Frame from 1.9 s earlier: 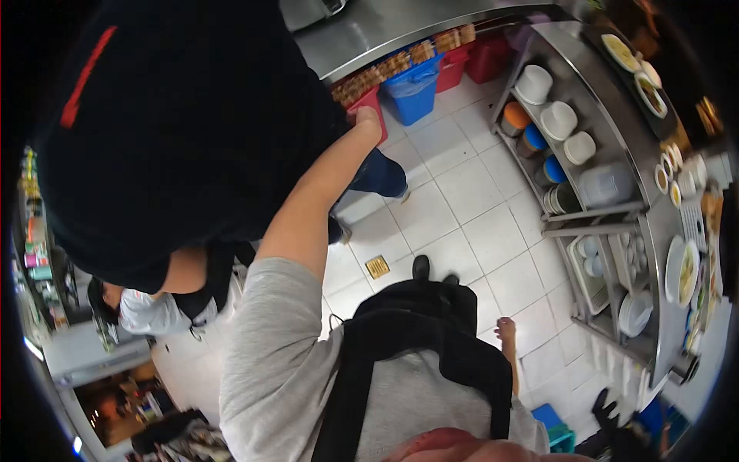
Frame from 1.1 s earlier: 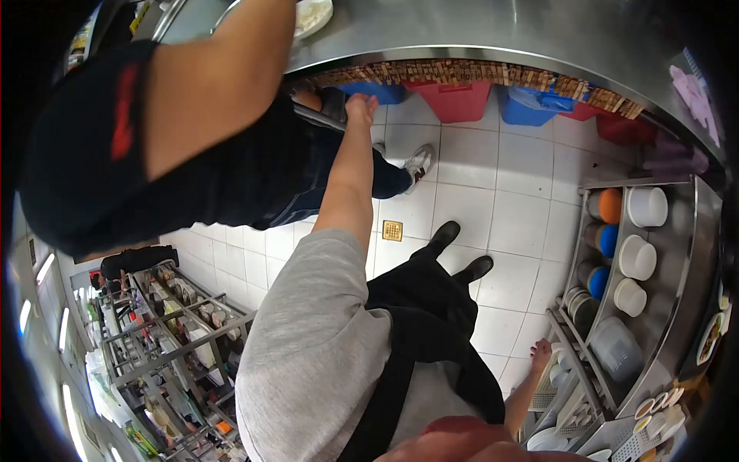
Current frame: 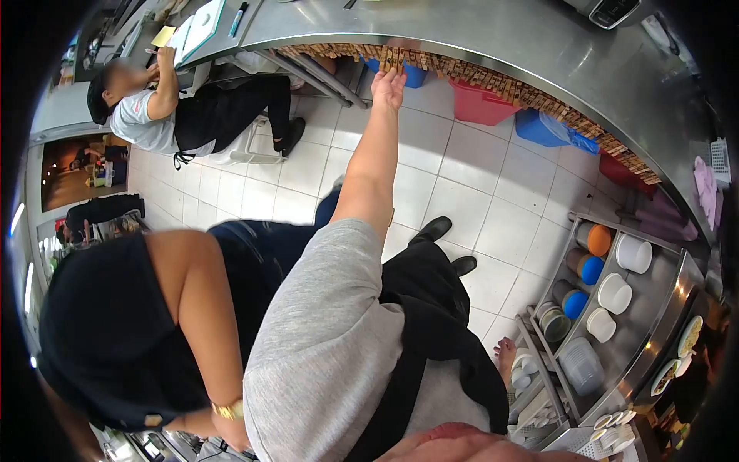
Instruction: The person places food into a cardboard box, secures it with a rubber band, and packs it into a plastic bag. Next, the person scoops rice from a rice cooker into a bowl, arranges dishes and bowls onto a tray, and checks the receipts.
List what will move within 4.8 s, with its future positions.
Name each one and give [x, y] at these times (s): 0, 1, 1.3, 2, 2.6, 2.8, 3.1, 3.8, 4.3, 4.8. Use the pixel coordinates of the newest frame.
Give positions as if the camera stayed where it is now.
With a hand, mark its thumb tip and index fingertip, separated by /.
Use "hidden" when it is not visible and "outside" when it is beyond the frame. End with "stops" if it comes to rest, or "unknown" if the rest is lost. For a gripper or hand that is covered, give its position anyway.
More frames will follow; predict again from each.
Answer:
wooden clothespin: [393, 64] [597, 377] [605, 433] [570, 453] [576, 452] [575, 452] [575, 452] [602, 449] [655, 377] [676, 331]
white bowl of soup on a plate: outside outside outside outside outside outside outside outside [623, 410] [649, 365]
left hand: [392, 67]/[388, 64] [591, 369]/[596, 367] [611, 423]/[614, 422] [578, 448]/[579, 448] [567, 458]/[572, 442] outside/[562, 455] outside/[570, 449] outside/[590, 452] [652, 402]/[649, 388] [675, 350]/[669, 344]
right hand: [501, 340]/[503, 337] [589, 372]/[599, 369] outside outside outside outside outside outside [612, 432]/[609, 421] [644, 395]/[636, 385]

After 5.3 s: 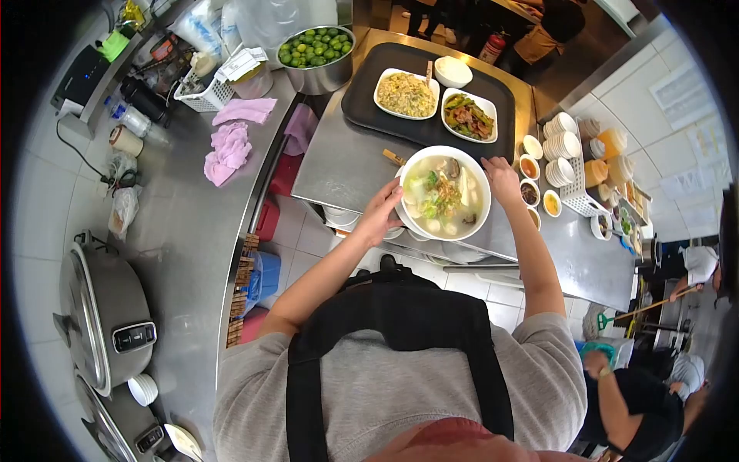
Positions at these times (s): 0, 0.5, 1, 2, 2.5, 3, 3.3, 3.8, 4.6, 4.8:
wooden clothespin: [394, 157] [400, 151] [415, 139] hidden hidden [414, 139] stops
white bowl of soup on a plate: [445, 194] [449, 187] [461, 175] hidden hidden [444, 169] stops
left hand: [401, 189]/[399, 181] [424, 216]/[403, 185] [434, 199]/[416, 172] [585, 72]/[615, 67] [522, 127]/[587, 133] [161, 148]/[154, 117] [161, 181]/[158, 163] [169, 144]/[163, 125] [206, 133]/[201, 106] [282, 165]/[288, 139]
right hand: [485, 171]/[484, 159] [484, 158]/[487, 151] [487, 146]/[487, 139] outside unknown

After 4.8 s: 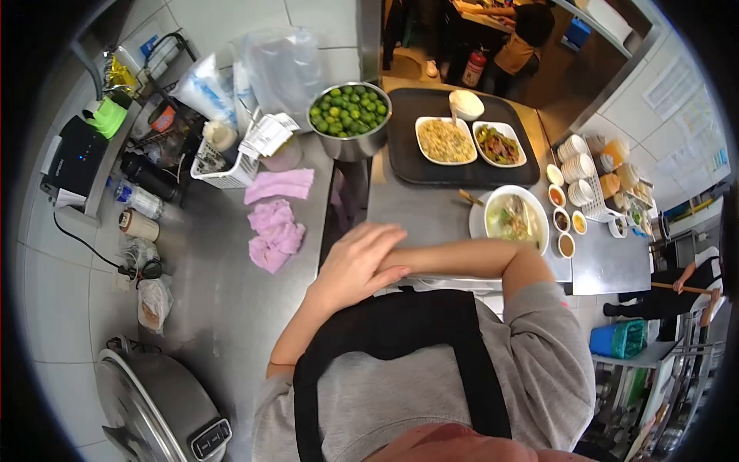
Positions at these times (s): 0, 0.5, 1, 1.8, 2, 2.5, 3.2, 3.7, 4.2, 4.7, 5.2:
bunch of white paper receipts: hidden hidden hidden hidden hidden [52, 120] [245, 115] [209, 163] [296, 143] [496, 255] [615, 297]
white paper receipt: hidden hidden hidden hidden hidden hidden hidden hidden hidden [539, 249] [602, 369]
left hand: [402, 267]/[398, 238] [386, 269]/[378, 273] [311, 333]/[307, 326] [39, 185]/[41, 185] [38, 172]/[41, 177] [73, 119]/[74, 125] [235, 116]/[234, 97] [204, 162]/[196, 143] [296, 151]/[286, 134] [520, 236]/[514, 196] [618, 299]/[623, 279]
right hand: [351, 283]/[342, 278] [408, 272]/[391, 275] [403, 178]/[402, 179] [420, 217]/[418, 198] [422, 219]/[416, 199] [289, 113]/[264, 73] [385, 55]/[362, 60] unknown

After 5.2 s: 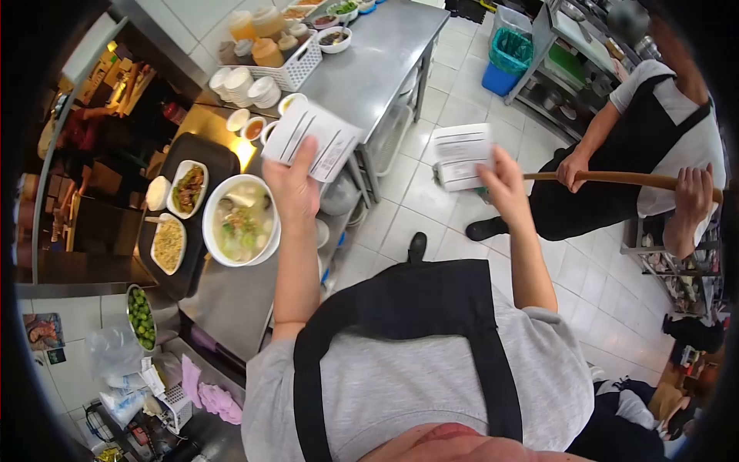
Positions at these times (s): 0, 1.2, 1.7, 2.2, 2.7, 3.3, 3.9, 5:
bunch of white paper receipts: [312, 140] [494, 11] outside outside outside [592, 63] [611, 116] [634, 184]
white paper receipt: [463, 156] [511, 14] outside hidden hidden hidden hidden hidden
left hand: [310, 140]/[292, 117] [498, 7]/[498, 6] outside outside outside [587, 56]/[595, 64] [611, 110]/[617, 118] [639, 185]/[638, 189]
right hand: [477, 168]/[473, 152] [530, 24]/[524, 22] [564, 10]/[560, 9] unknown

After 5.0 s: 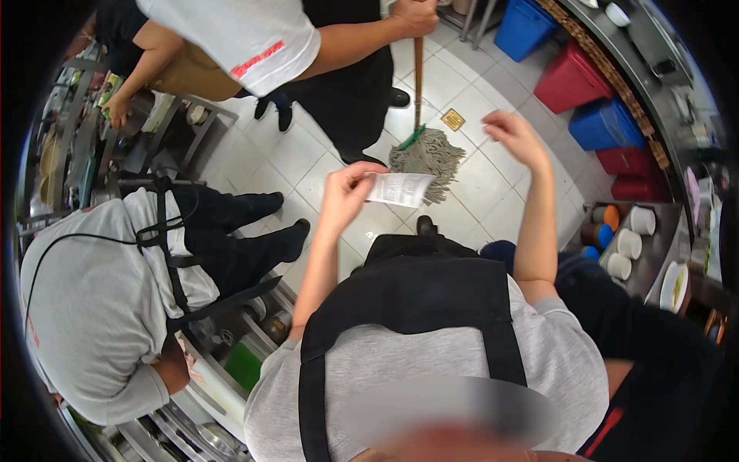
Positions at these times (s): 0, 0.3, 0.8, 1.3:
bunch of white paper receipts: [400, 188] [385, 180] [259, 105] [205, 53]
left hand: [372, 181]/[384, 175] [359, 178]/[365, 171] [243, 112]/[249, 105] [193, 65]/[198, 50]
right hand: [486, 129]/[484, 127] [437, 117]/[433, 116] [292, 81]/[294, 76] [305, 55]/[309, 56]

